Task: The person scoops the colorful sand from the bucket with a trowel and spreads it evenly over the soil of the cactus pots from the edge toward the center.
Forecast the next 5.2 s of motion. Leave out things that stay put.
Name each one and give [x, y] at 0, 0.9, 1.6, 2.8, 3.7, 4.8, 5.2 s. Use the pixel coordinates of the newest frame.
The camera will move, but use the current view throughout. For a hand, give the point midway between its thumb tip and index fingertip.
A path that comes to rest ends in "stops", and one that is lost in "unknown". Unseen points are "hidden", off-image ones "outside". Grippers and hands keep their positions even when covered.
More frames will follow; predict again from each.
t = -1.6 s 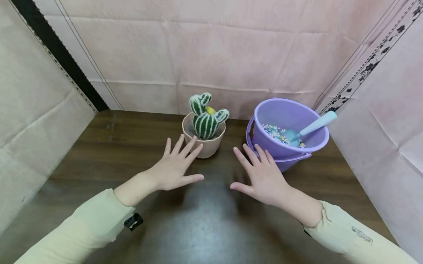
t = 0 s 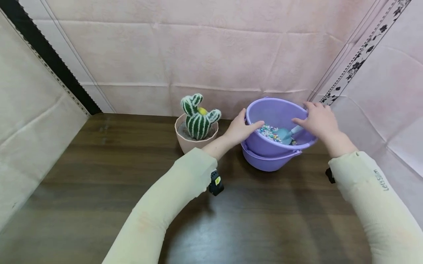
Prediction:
light blue trowel: [295, 131] [291, 125] [292, 124] [291, 118] [299, 117] [295, 115] [290, 114]
left hand: [253, 114] [250, 118] [250, 118] [250, 118] [225, 121] [175, 123] [176, 125]
right hand: [295, 110] [293, 114] [295, 114] [305, 108] [314, 108] [310, 107] [304, 106]

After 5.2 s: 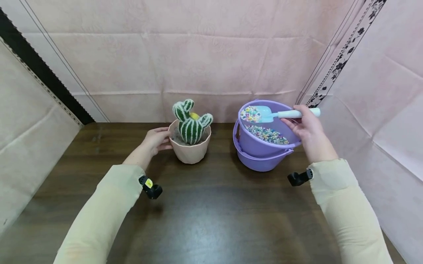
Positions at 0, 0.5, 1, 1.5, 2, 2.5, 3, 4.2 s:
light blue trowel: [279, 114] [255, 110] [222, 112] [206, 121] [205, 126] [201, 122] [201, 119] [196, 112]
cactus in beige pot: [190, 135] [190, 135] [190, 135] [152, 136] [152, 136] [156, 134] [160, 133] [163, 133]
left hand: [169, 130] [148, 131] [132, 132] [130, 132] [130, 131] [137, 129] [139, 129] [142, 129]
right hand: [291, 106] [268, 103] [235, 103] [220, 111] [218, 118] [214, 113] [212, 108] [202, 96]

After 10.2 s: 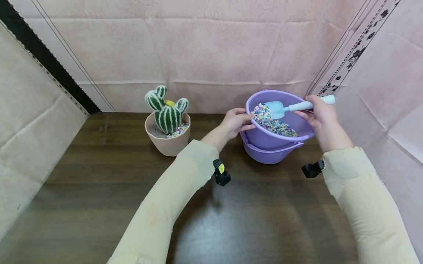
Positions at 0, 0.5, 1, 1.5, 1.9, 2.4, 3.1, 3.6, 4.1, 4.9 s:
light blue trowel: [291, 108] [296, 108] [296, 106] [283, 99] [264, 99] [246, 102] [233, 106] [222, 108] [213, 115] [212, 117]
left hand: [250, 112] [250, 112] [244, 113] [218, 117] [189, 118] [150, 117] [140, 120] [143, 122] [143, 124] [150, 124]
right hand: [305, 98] [311, 99] [311, 98] [298, 90] [278, 90] [258, 91] [246, 95] [236, 97] [227, 103] [225, 106]

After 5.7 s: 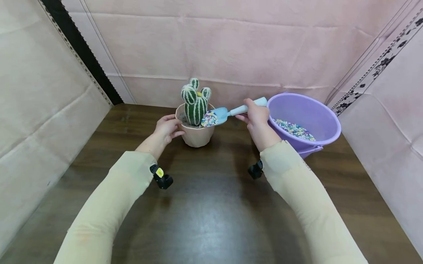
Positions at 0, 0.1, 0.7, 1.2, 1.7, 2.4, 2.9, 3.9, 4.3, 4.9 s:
light blue trowel: [231, 113] [232, 112] [231, 113] [230, 113] [235, 109] [233, 108] [231, 107] [239, 103] [258, 97] [297, 94]
left hand: [177, 118] [177, 119] [177, 117] [177, 117] [177, 120] [178, 122] [179, 122] [178, 120] [176, 112] [212, 114]
right hand: [247, 102] [247, 102] [244, 101] [244, 101] [248, 98] [247, 96] [243, 93] [251, 88] [273, 82] [315, 81]

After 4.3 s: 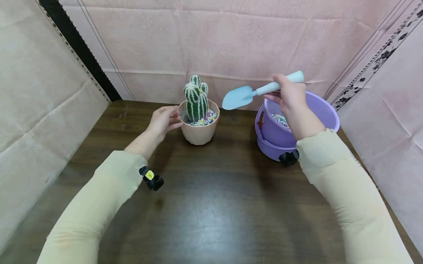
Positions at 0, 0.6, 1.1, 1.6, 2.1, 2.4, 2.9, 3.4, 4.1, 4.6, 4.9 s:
light blue trowel: [259, 92] [298, 89] [328, 99] [323, 113] [308, 118] [308, 118] [305, 115] [306, 112] [310, 108] [320, 108] [323, 109]
left hand: [176, 108] [213, 110] [247, 106] [265, 110] stops
right hand: [274, 77] [317, 76] [346, 87] [328, 102] [309, 108] [310, 107] [316, 103] [319, 100] [327, 99] [339, 99] [341, 100]

